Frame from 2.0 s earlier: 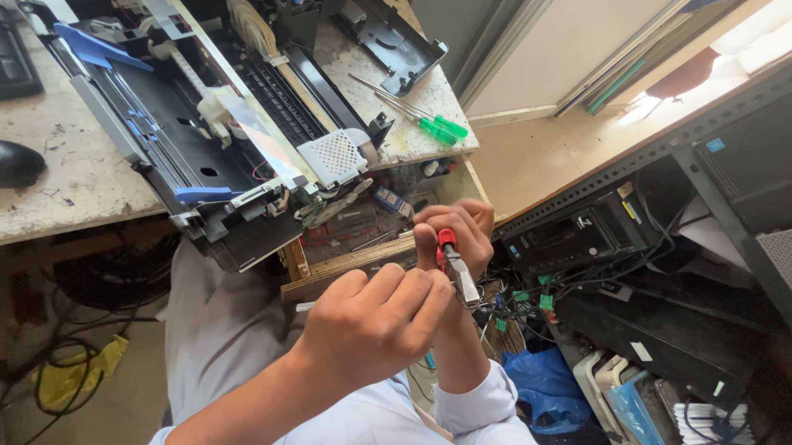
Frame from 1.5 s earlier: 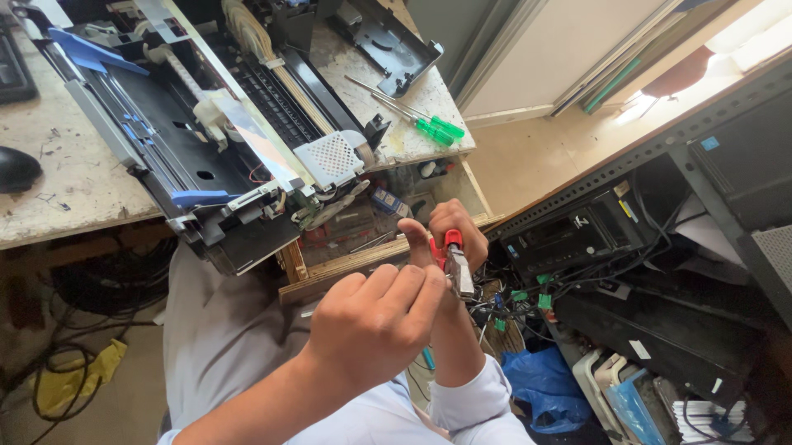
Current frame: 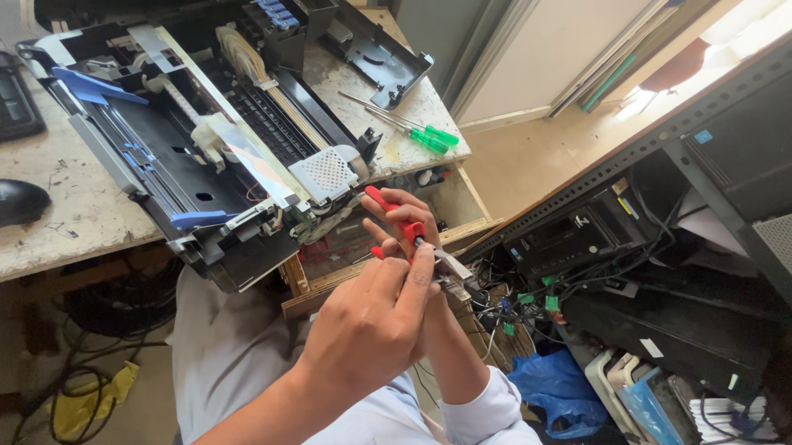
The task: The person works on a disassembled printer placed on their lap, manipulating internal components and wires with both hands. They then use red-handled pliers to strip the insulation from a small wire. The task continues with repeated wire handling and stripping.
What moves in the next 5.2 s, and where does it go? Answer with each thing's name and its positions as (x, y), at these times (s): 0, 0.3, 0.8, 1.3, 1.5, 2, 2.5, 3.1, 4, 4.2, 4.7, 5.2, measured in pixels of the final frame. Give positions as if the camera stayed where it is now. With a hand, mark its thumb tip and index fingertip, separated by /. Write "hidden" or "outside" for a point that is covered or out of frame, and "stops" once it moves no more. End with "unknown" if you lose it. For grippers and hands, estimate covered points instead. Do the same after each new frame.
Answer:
red-handled pliers: (420, 240) (422, 238) (417, 240) (427, 245) (427, 243) (429, 244) (431, 246) (437, 251) (446, 256) (441, 255) (434, 255) (423, 268)
short white wire: (439, 279) (433, 274) (433, 271) (436, 270) (436, 270) (434, 269) (433, 270) (440, 272) (441, 275) (441, 276) (437, 272) (403, 276)
left hand: (427, 295)/(422, 242) (417, 294)/(415, 246) (406, 293)/(412, 267) (405, 292)/(413, 262) (405, 292)/(415, 262) (403, 290)/(411, 258) (417, 287)/(414, 251) (417, 290)/(420, 255) (424, 290)/(425, 261) (416, 290)/(424, 266) (431, 278)/(415, 253) (394, 262)/(394, 256)
right hand: (388, 234)/(394, 212) (397, 235)/(394, 215) (394, 238)/(389, 224) (401, 233)/(398, 232) (402, 234)/(399, 229) (396, 229)/(403, 229) (401, 230)/(405, 229) (405, 225)/(411, 238) (404, 217)/(423, 245) (394, 223)/(415, 251) (420, 255)/(413, 257) (378, 268)/(399, 271)

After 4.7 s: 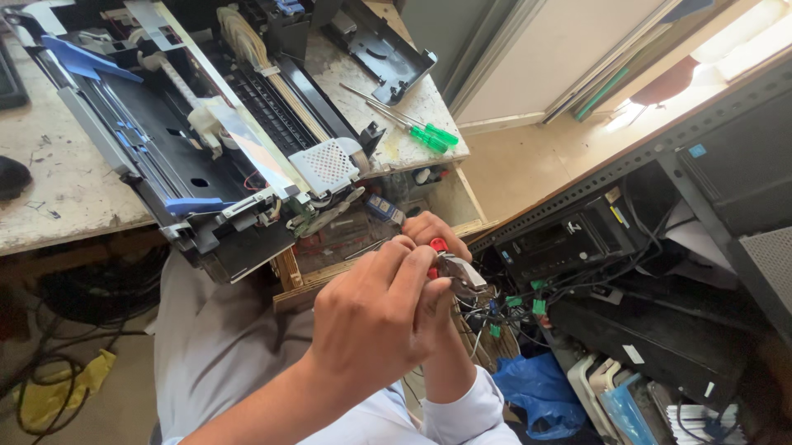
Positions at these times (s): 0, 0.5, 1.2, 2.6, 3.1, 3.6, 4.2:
red-handled pliers: (443, 256) (429, 268) (433, 261) (439, 259) (440, 254) (437, 249) (442, 254)
short white wire: (450, 274) (416, 278) (421, 282) (447, 300) stops
left hand: (444, 281)/(429, 253) (407, 262)/(407, 256) (412, 271)/(410, 263) (432, 316)/(438, 261) (433, 319)/(442, 266) (428, 317)/(436, 269) (431, 308)/(436, 268)
right hand: (431, 255)/(419, 256) (383, 266)/(403, 270) (406, 260)/(407, 249) (402, 241)/(418, 240) (405, 242)/(418, 232) (408, 242)/(419, 226) (413, 238)/(412, 235)

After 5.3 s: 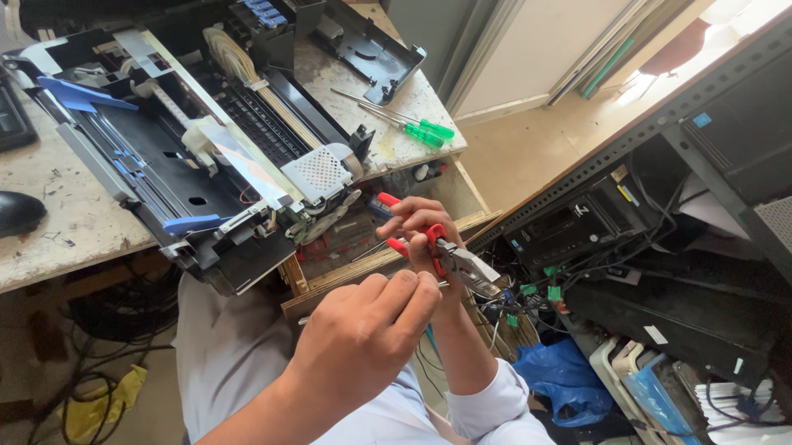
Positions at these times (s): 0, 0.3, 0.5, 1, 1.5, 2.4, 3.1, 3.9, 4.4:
red-handled pliers: (441, 245) (435, 249) (433, 246) (438, 243) (433, 252) (433, 244) (430, 250) (444, 263) (442, 263)
left hand: (411, 314)/(424, 283) (414, 304)/(424, 269) (419, 305)/(423, 264) (425, 305)/(422, 264) (426, 303)/(421, 270) (413, 293)/(414, 260) (429, 307)/(421, 281) (413, 303)/(427, 269) (422, 300)/(431, 259)
right hand: (420, 239)/(409, 225) (412, 242)/(404, 231) (410, 239)/(405, 230) (409, 234)/(415, 231) (401, 233)/(415, 243) (402, 238)/(412, 239) (399, 237)/(416, 237) (410, 268)/(419, 256) (418, 266)/(418, 252)

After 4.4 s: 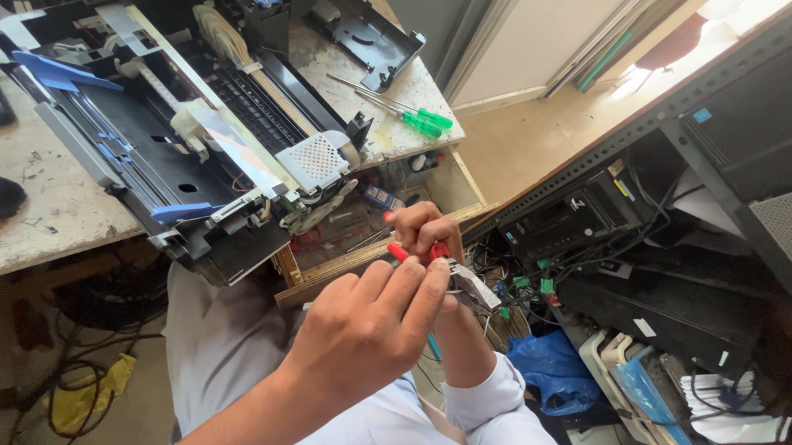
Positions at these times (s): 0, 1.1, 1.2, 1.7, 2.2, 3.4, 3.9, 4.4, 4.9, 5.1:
red-handled pliers: (445, 261) (444, 251) (445, 252) (443, 251) (446, 249) (448, 256) (434, 263) (430, 277) (437, 272) (465, 254)
short white wire: (452, 290) (448, 286) (449, 287) (451, 289) (450, 288) (447, 280) (420, 287) (409, 287) (415, 281) (419, 276)
left hand: (425, 299)/(435, 257) (417, 294)/(429, 249) (415, 296)/(429, 247) (420, 297)/(431, 249) (422, 297)/(432, 251) (439, 290)/(432, 249) (409, 273)/(390, 284) (397, 279)/(392, 282) (406, 269)/(394, 275) (426, 289)/(411, 258)
right hand: (421, 263)/(419, 248) (415, 242)/(414, 235) (414, 241)/(413, 235) (412, 238)/(413, 233) (420, 236)/(416, 231) (422, 262)/(423, 255) (401, 257)/(414, 256) (399, 286)/(392, 275) (406, 282)/(399, 280) (441, 261)/(425, 257)

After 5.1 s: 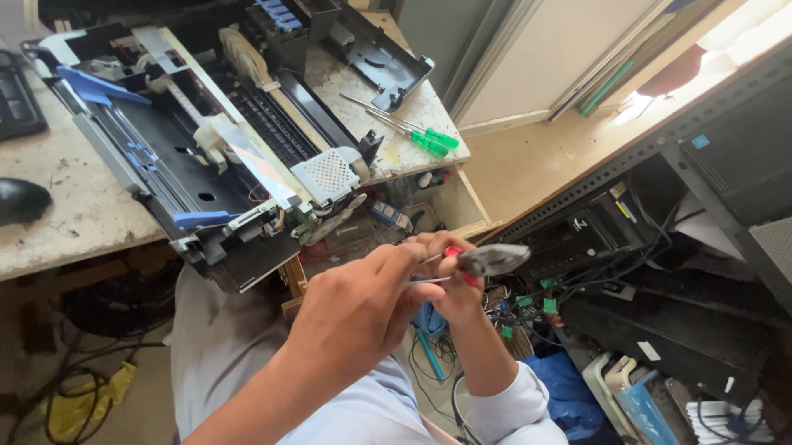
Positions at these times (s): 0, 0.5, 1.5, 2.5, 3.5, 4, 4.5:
red-handled pliers: (470, 262) (479, 263) (457, 265) (452, 272) (443, 264) stops
short white wire: (428, 279) (444, 289) (456, 304) (453, 302) (448, 289) stops
left hand: (435, 291)/(420, 262) (427, 302)/(420, 298) (446, 308)/(436, 281) (425, 304)/(434, 276) (422, 291)/(428, 262) stops
right hand: (447, 269)/(432, 265) (462, 263)/(452, 265) (427, 271)/(438, 250) (443, 324)/(429, 268) (401, 269)/(412, 258) (397, 264)/(405, 258) (404, 273)/(404, 252)

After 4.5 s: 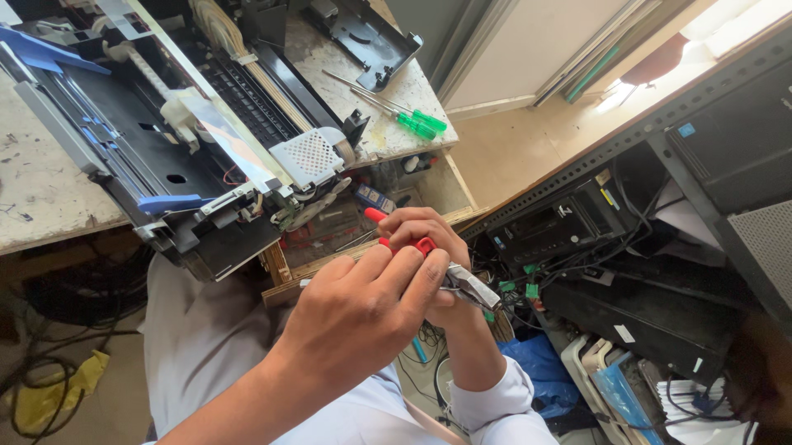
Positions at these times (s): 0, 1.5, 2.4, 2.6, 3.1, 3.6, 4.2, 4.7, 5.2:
red-handled pliers: (433, 252) (447, 257) (438, 253) (440, 254) (435, 252) (428, 250) (420, 246) stops
short white wire: (447, 288) (445, 284) (443, 279) (444, 280) (438, 274) (299, 294) stops
left hand: (421, 291)/(429, 254) (418, 289)/(427, 253) (439, 290)/(427, 248) (440, 290)/(428, 249) (430, 285)/(419, 250) (427, 285)/(414, 253) (403, 282)/(404, 263) (405, 280)/(411, 237) (404, 285)/(413, 247)
right hand: (396, 266)/(396, 243) (406, 251)/(422, 247) (408, 247)/(406, 256) (416, 244)/(407, 259) (414, 258)/(401, 258) (404, 250)/(398, 254) (363, 243)/(384, 243) (387, 238)/(383, 212) (387, 237)/(385, 205)

